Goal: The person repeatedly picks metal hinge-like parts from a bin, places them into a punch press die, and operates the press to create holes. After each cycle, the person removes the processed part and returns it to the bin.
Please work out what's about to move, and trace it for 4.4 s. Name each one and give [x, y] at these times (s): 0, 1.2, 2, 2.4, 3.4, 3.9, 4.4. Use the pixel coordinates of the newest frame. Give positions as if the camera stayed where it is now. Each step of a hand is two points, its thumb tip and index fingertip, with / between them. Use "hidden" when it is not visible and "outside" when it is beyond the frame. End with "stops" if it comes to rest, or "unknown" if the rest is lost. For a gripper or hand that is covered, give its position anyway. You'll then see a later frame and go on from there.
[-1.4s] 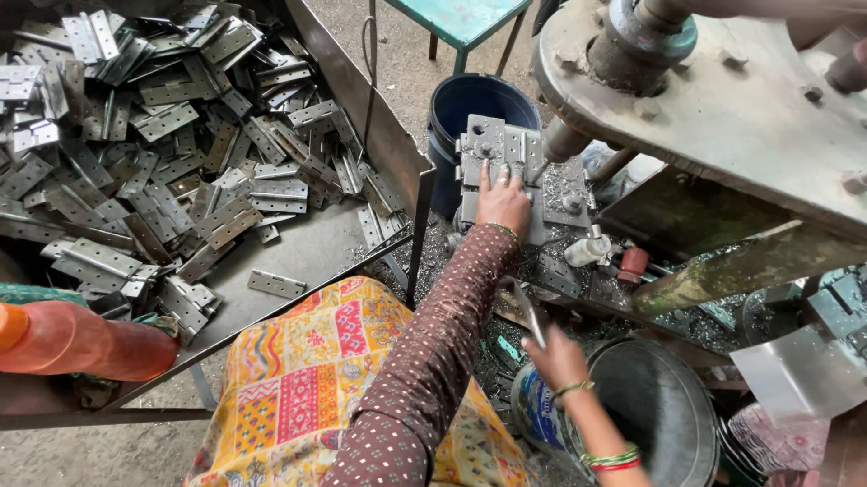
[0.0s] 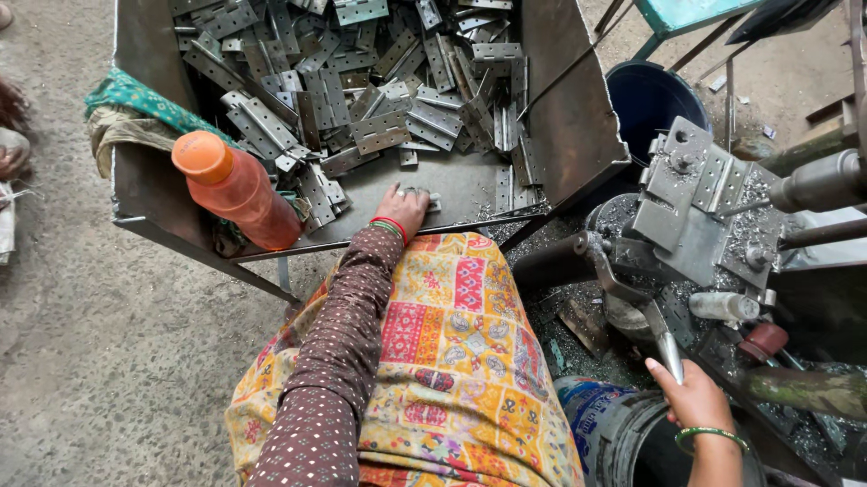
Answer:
metal lever handle: [648, 314] [616, 325] [606, 325] [617, 322] stops
steel hinge: [721, 185] [721, 185] [723, 168] [724, 164] hidden hidden hidden
steel hinge: [419, 200] [677, 238] [683, 218] [685, 213] [705, 180] [697, 185] [714, 264]
left hand: [424, 200]/[426, 191] [653, 270]/[643, 239] [645, 242]/[648, 219] [666, 241]/[651, 227] [663, 229]/[655, 224] [660, 234]/[637, 231] [689, 275]/[685, 273]
right hand: [651, 361]/[666, 385] [602, 345]/[622, 360] [589, 351]/[607, 361] [602, 349]/[623, 361] [602, 355]/[625, 367] [608, 350]/[625, 365] [608, 342]/[628, 357]

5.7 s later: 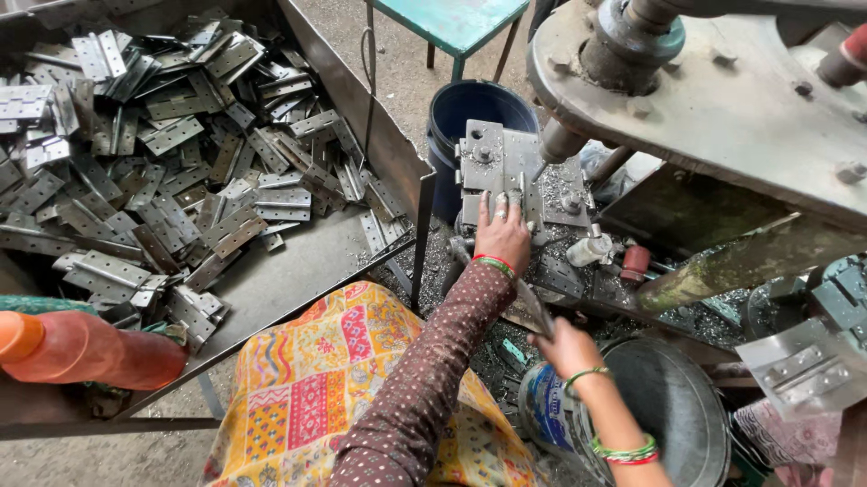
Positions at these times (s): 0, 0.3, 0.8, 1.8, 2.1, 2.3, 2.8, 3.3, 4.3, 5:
metal lever handle: [534, 306] [529, 315] [530, 315] [550, 278] [568, 284] [568, 284] [566, 282] [563, 280] [539, 292] [538, 294]
steel hinge: [523, 198] [524, 183] [523, 170] [525, 162] stops
tarnished steel hinge: hidden hidden hidden hidden hidden hidden hidden [309, 259] [354, 254] [520, 215]
brownish steel hinge: [234, 230] [234, 230] [234, 230] [234, 230] [254, 242] [266, 249] [292, 265] hidden hidden hidden
left hand: [522, 225]/[516, 215] [527, 217]/[520, 211] [524, 212]/[518, 213] [412, 229]/[404, 209] [276, 199]/[253, 184] [265, 195]/[244, 184] [303, 230]/[280, 231] [329, 273]/[314, 255] [363, 266]/[353, 248] [515, 253]/[512, 230]
right hand: [531, 334]/[555, 334] [526, 344]/[546, 349] [528, 343]/[547, 347] [567, 324]/[586, 335] [576, 319]/[596, 330] unknown

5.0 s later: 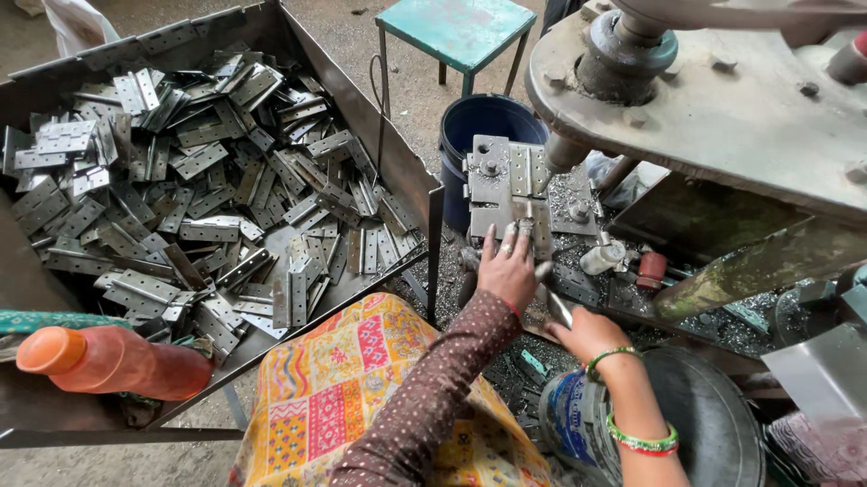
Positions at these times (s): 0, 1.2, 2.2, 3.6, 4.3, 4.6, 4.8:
metal lever handle: [553, 303] [551, 319] [550, 322] [550, 309] [545, 328] [554, 319] [553, 318]
tarnished steel hinge: [531, 225] [532, 208] [531, 173] [521, 209] [533, 212] [533, 211] [532, 196]
left hand: [527, 263]/[523, 240] [533, 241]/[532, 239] [530, 228]/[528, 229] [529, 238]/[530, 215] [533, 240]/[528, 232] [535, 239]/[533, 234] [534, 228]/[530, 224]
right hand: [550, 327]/[573, 326] [544, 348]/[570, 349] [542, 353]/[567, 355] [548, 332]/[571, 339] [544, 352]/[567, 356] [546, 348]/[572, 350] [549, 346]/[572, 348]

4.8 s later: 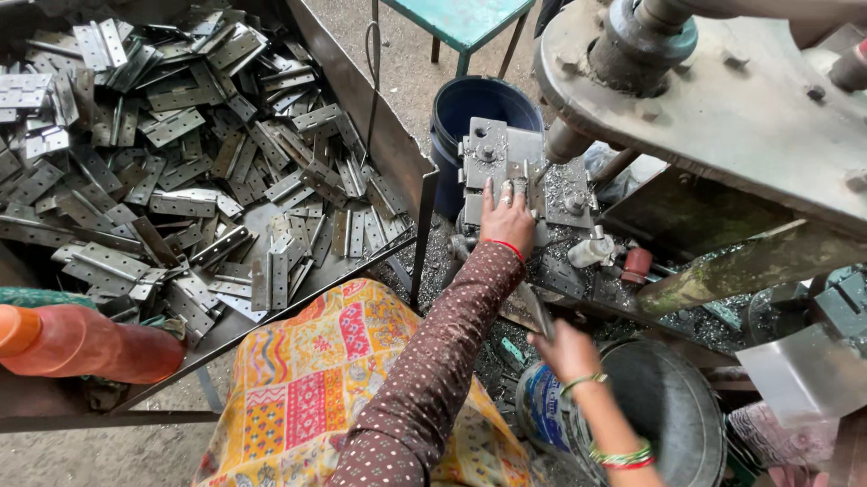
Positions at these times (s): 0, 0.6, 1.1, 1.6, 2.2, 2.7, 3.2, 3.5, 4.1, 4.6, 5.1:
metal lever handle: [536, 308] [529, 319] [529, 318] [550, 276] [541, 285] [539, 305] [537, 298] [534, 316] stops
tarnished steel hinge: [526, 185] [525, 171] [527, 154] [529, 161] [529, 161] [529, 161] [525, 154] [526, 153] [526, 150] [527, 139] hidden
steel hinge: hidden hidden hidden [295, 254] [330, 234] [524, 216] [522, 205] [523, 199] [524, 195] [525, 185] [526, 171]
left hand: [525, 217]/[520, 213] [523, 209]/[519, 206] [530, 203]/[527, 203] [334, 248]/[311, 233] [349, 258]/[330, 228] [537, 254]/[515, 224] [528, 228]/[515, 209] [527, 222]/[516, 202] [524, 226]/[516, 216] [525, 217]/[518, 216] [522, 211]/[517, 211]
right hand: [531, 335]/[553, 338] [525, 345]/[541, 352] [530, 342]/[549, 349] [563, 323]/[587, 336] [552, 327]/[574, 339] [531, 326]/[556, 327] [534, 322]/[559, 330] [526, 339]/[549, 343] [526, 342]/[545, 346] stops

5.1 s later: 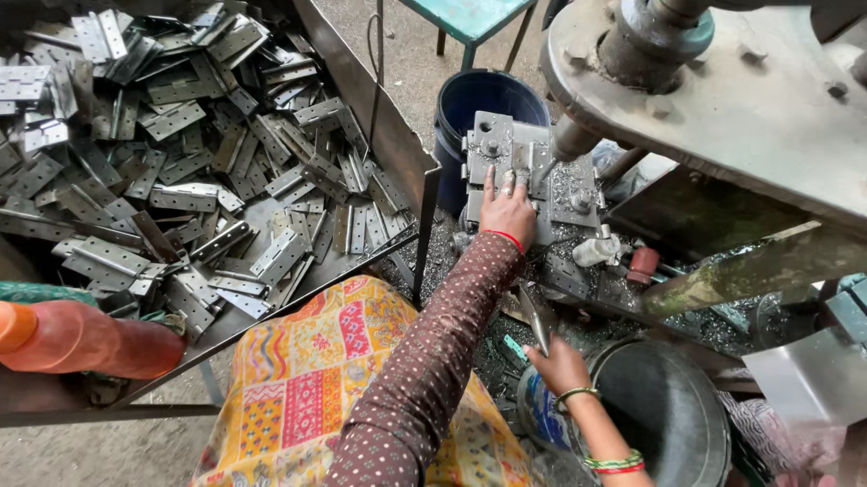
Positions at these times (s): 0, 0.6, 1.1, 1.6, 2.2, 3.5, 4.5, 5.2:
metal lever handle: [534, 318] [538, 306] [538, 297] [538, 298] [530, 317] [537, 310] [545, 310] [560, 277]
steel hinge: [531, 166] [529, 156] [530, 243] [518, 210] [528, 193] [530, 178] [535, 156] [533, 157]
left hand: [527, 208]/[521, 208] [529, 203]/[524, 206] [543, 260]/[541, 251] [527, 233]/[503, 199] [531, 223]/[522, 209] [528, 217]/[521, 214] [526, 215]/[522, 209] [317, 248]/[310, 237]
right hand: [524, 342]/[545, 349] [532, 332]/[553, 338] [534, 317]/[557, 323] [533, 319]/[557, 327] [525, 341]/[546, 343] [531, 337]/[555, 337] [537, 341]/[553, 342] [577, 327]/[595, 336]

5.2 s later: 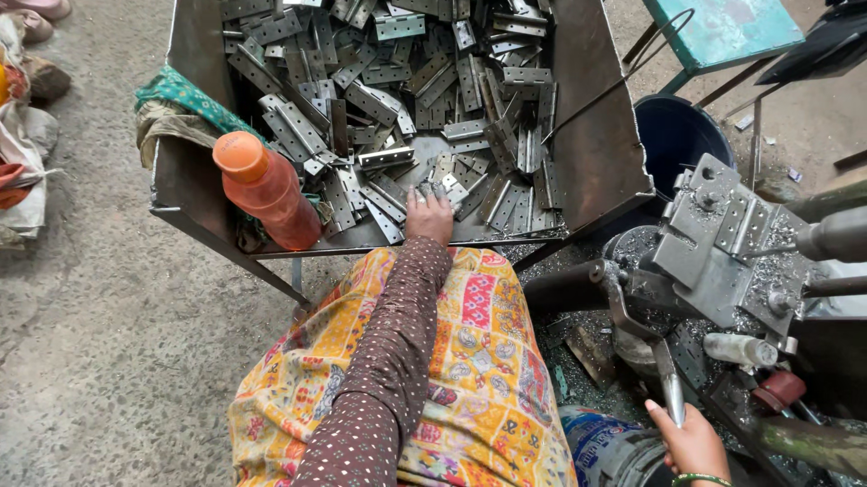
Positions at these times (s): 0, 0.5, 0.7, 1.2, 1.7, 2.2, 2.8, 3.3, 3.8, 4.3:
metal lever handle: [658, 346] [642, 344] [636, 356] [625, 361] [611, 361] [608, 368] [620, 362] [621, 360] [628, 356] [627, 355]
steel hinge: [744, 226] [744, 226] [744, 226] [722, 217] [726, 208] [735, 196] hidden hidden hidden hidden
steel hinge: [433, 193] [475, 197] [604, 214] [676, 264] [682, 252] [691, 242] [702, 223] [707, 213] [678, 296] [669, 254]
left hand: [443, 198]/[440, 185] [469, 207]/[474, 185] [575, 233]/[592, 205] [675, 297]/[661, 268] [667, 281]/[663, 267] [662, 275]/[659, 272] [677, 262]/[668, 262] [679, 252]/[667, 256] [682, 316]/[684, 313] [659, 295]/[651, 258]
right hand: [651, 404]/[664, 421] [634, 393]/[651, 413] [622, 387]/[638, 407] [609, 380]/[628, 395] [592, 386]/[610, 397] [589, 386]/[607, 399] [594, 385]/[618, 400] [598, 384]/[616, 403] [612, 375]/[631, 392] [613, 376]/[630, 393]

